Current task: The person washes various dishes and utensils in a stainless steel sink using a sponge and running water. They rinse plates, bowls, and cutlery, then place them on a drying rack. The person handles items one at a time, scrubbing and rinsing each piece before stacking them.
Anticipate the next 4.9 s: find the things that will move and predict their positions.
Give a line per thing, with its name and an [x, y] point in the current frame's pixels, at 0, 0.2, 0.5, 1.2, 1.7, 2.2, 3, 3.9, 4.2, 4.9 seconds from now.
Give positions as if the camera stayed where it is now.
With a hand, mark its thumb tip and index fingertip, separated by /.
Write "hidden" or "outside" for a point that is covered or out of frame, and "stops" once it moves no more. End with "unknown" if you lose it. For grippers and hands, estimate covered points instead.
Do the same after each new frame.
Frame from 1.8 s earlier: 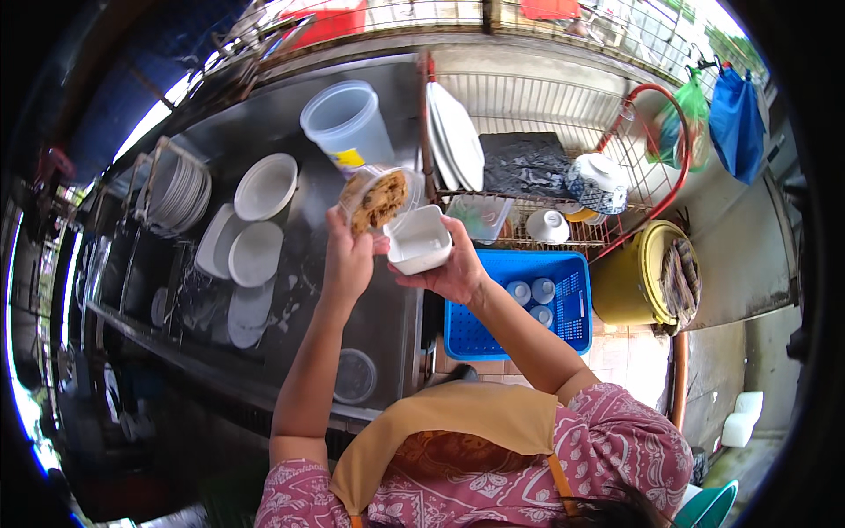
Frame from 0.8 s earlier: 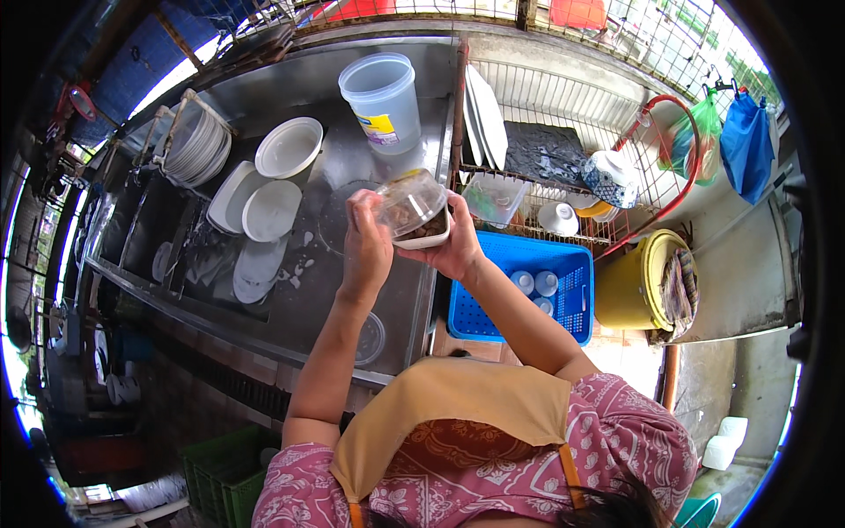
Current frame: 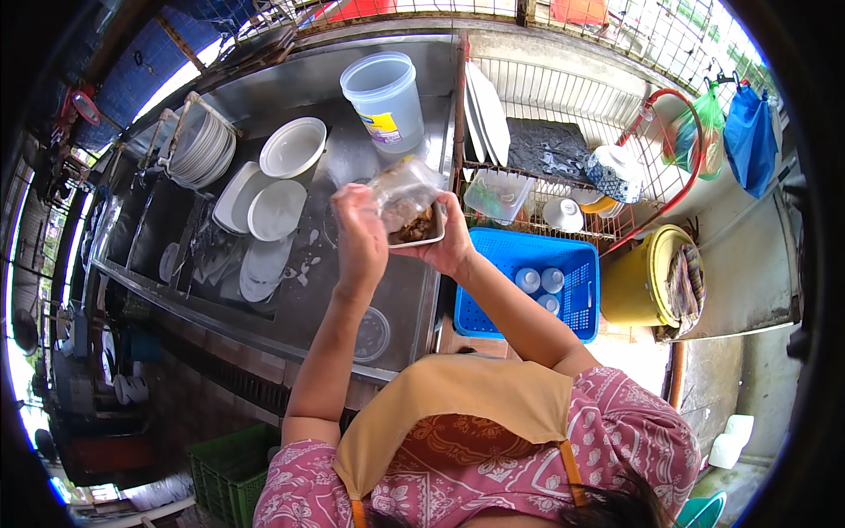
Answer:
small white square dish: [417, 223] [411, 220] [406, 230] [406, 281] [422, 307] [441, 305] [606, 265] [682, 48] hidden hidden
round clear plastic container: [403, 193] [360, 180] [358, 187] [379, 268] [390, 292] [416, 296] [346, 269] stops
brown cooked meat pieces: [416, 224] [410, 220] [405, 230] [403, 273] [419, 306] [438, 302] [607, 261] [682, 36] hidden hidden
left hand: [367, 216]/[363, 189] [354, 216]/[345, 198] [341, 216]/[333, 191] [356, 251]/[355, 239] [367, 267]/[371, 250] [386, 258]/[391, 237] [550, 288]/[543, 204] [685, 79]/outside unknown
right hand: [440, 190]/[403, 194] [439, 193]/[401, 199] [435, 206]/[398, 210] [441, 250]/[404, 234] [462, 290]/[429, 261] [482, 290]/[450, 259] [639, 259]/[602, 237] [718, 111]/[686, 37] unknown

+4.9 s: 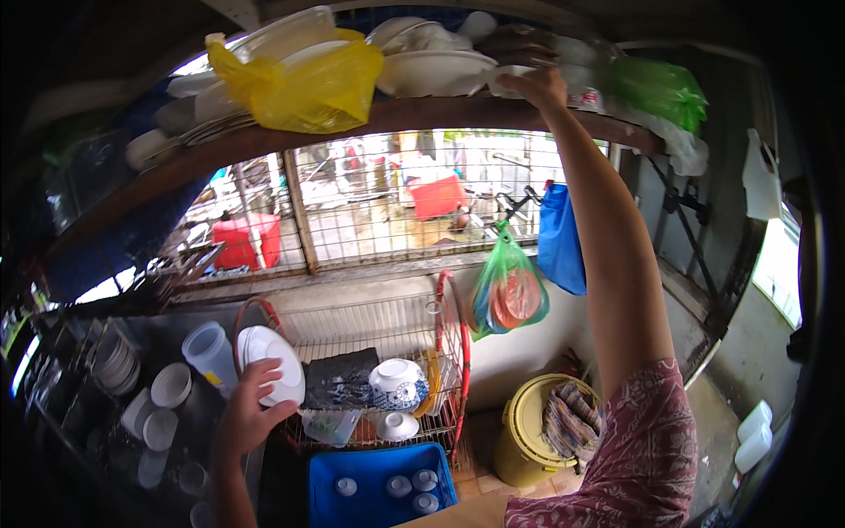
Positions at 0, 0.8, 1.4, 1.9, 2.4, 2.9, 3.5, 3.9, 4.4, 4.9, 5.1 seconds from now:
round clear plastic container: [193, 478] [193, 478] [193, 478] [168, 439] [181, 516] [103, 422] [93, 388] [92, 385] [99, 392] [89, 387] [95, 396]
round clear plastic lid: [202, 515] [202, 515] [202, 515] [195, 516] [163, 492] [89, 432] hidden hidden hidden hidden hidden
yellow and green sponge: hidden hidden hidden [94, 448] [94, 448] [94, 448] [94, 448] [94, 448] [94, 448] [116, 462] [115, 461]
left hand: [297, 409]/[278, 365] outside [238, 525]/[216, 488] outside/[226, 506] [186, 499]/[187, 480] [101, 428]/[94, 419] [83, 374]/[83, 367] [89, 372]/[87, 367] [83, 375]/[84, 368] [117, 471]/[124, 464] [119, 464]/[124, 460]
right hand: [499, 84]/[544, 70] [231, 503]/[226, 484] [238, 457]/[242, 459] [202, 445]/[209, 445] outside [119, 430]/[128, 426] [103, 383]/[104, 387] [103, 379]/[103, 384] [108, 384]/[110, 388] [100, 391]/[93, 379] [106, 396]/[104, 385]

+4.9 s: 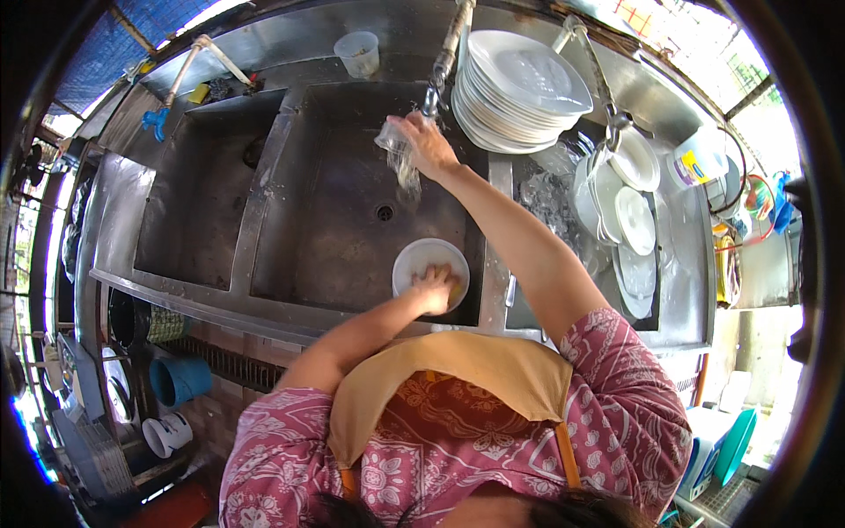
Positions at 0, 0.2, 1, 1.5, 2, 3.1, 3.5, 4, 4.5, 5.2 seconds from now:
round clear plastic container: [397, 140] [412, 157] [392, 181] [422, 195] [404, 208] [395, 219] [400, 200] [410, 185] [412, 174] [429, 173]
yellow and green sponge: [450, 286] [444, 285] [388, 191] [423, 236] [400, 206] [390, 184] [386, 177] hidden hidden [415, 155]
left hand: [443, 304]/[449, 280] [441, 286]/[439, 271] [404, 193]/[398, 191] [426, 240]/[426, 236] [400, 198]/[396, 194] [393, 181]/[401, 184] [386, 173]/[384, 171] [418, 203]/[421, 197] [414, 184]/[414, 170] [435, 157]/[436, 158]
right hand: [414, 143]/[394, 118] [430, 151]/[416, 126] [402, 165]/[396, 155] [427, 182]/[420, 168] [404, 180]/[396, 179] [408, 177]/[402, 187] [417, 163]/[384, 173] [422, 158]/[400, 168] [423, 141]/[400, 151] [446, 140]/[425, 150]

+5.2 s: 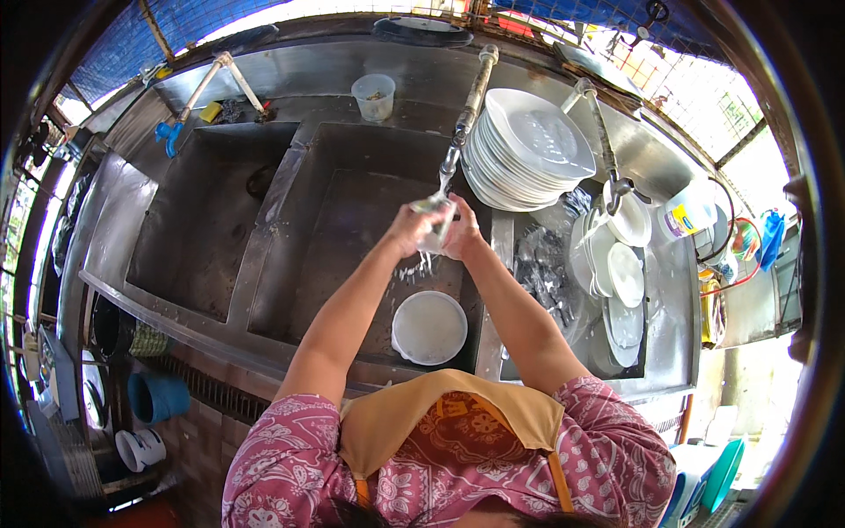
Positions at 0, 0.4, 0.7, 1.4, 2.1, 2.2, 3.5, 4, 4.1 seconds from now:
round clear plastic container: [436, 226] [420, 219] [435, 223] [421, 203] [575, 356] stops
round clear plastic lid: hidden hidden hidden hidden hidden [352, 272] [419, 240] [399, 239] [390, 226]
yellow and green sponge: [425, 207] [403, 189] [415, 195] [436, 341] [436, 341] [436, 341] [416, 214] [392, 213] [355, 205]
left hand: [443, 211]/[443, 211] [409, 199]/[404, 192] [411, 207]/[411, 192] [393, 271]/[389, 267] [344, 319]/[343, 307] [376, 268]/[376, 264] [404, 223]/[400, 207] [404, 227]/[395, 209] [381, 209]/[359, 196]
right hand: [455, 194]/[433, 202] [437, 197]/[431, 202] [444, 214]/[448, 196] [445, 204]/[426, 186] [581, 335]/[587, 304] [564, 301]/[570, 278] [421, 217]/[406, 209] [422, 204]/[406, 214] [409, 212]/[399, 211]

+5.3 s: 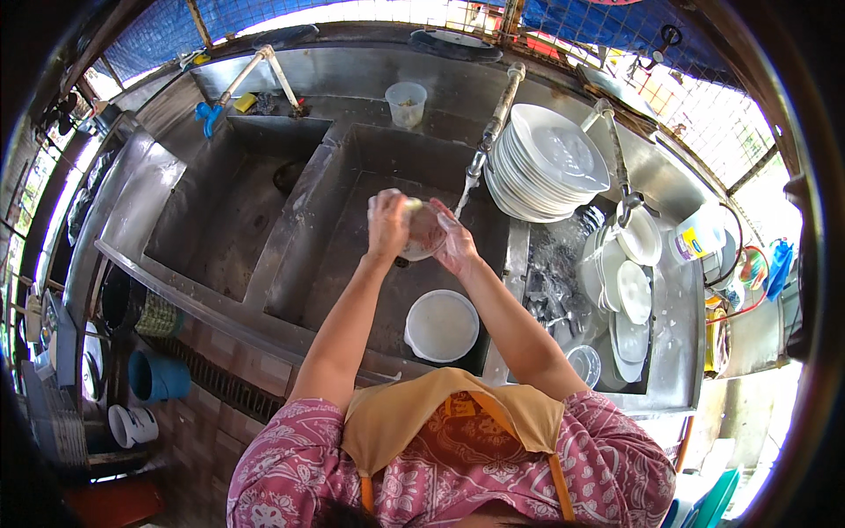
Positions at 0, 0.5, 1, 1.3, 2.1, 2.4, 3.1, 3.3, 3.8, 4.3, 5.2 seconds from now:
round clear plastic container: [582, 366] [582, 366] [582, 366] [582, 366] [588, 354] [495, 229] [452, 210] [460, 223] [453, 223] [466, 204] [462, 216]
round clear plastic lid: [420, 231] [442, 219] [457, 219] [464, 199] [614, 330] stops
yellow and green sponge: [409, 206] [416, 215] [438, 334] stops
left hand: [413, 219]/[414, 207] [417, 219]/[409, 215] [462, 203]/[452, 193] [471, 225]/[470, 204] [537, 282]/[539, 251] [465, 233]/[463, 204] [438, 180]/[440, 192] [469, 209]/[458, 196] [464, 234]/[463, 231] [481, 229]/[483, 222] [465, 217]/[465, 216]
right hand: [444, 210]/[431, 201] [453, 206]/[444, 201] [475, 208]/[456, 207] [472, 197]/[455, 197] [606, 354]/[609, 351] [517, 242]/[518, 227] [482, 191]/[459, 199] [471, 197]/[462, 210] [476, 200]/[453, 204] [492, 187]/[462, 190] [481, 193]/[456, 199]

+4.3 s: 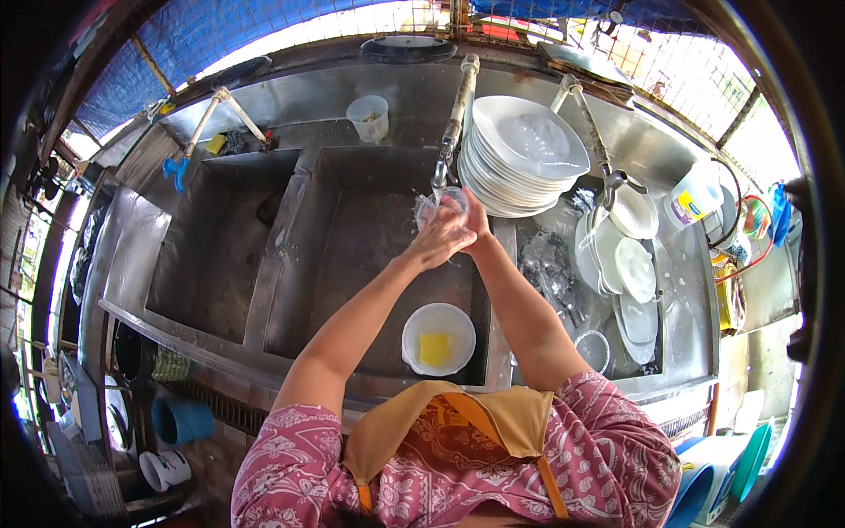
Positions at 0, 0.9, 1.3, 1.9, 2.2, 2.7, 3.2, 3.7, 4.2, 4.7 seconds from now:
round clear plastic container: [442, 211] [440, 224] [432, 215] [423, 227] [439, 236] [437, 224] [421, 215] [418, 225] [392, 241] [433, 220]
round clear plastic lid: [591, 352] [591, 352] [591, 352] [591, 352] [591, 352] [591, 352] [591, 352] [586, 321] [428, 254] [444, 237]
left hand: [461, 235]/[463, 227] [442, 226]/[443, 224] [447, 226]/[441, 227] [411, 196]/[405, 200] [433, 215]/[441, 219] [430, 237]/[400, 189] [404, 203]/[409, 196] [403, 218]/[414, 205] [364, 234]/[366, 223] [418, 178]/[406, 164]
right hand: [467, 188]/[438, 196] [457, 197]/[432, 208] [452, 190]/[429, 196] [444, 203]/[436, 206] [458, 214]/[455, 213] [449, 205]/[443, 201] [583, 315]/[600, 295] [552, 259]/[557, 252] [443, 206]/[442, 205] [447, 221]/[451, 213]

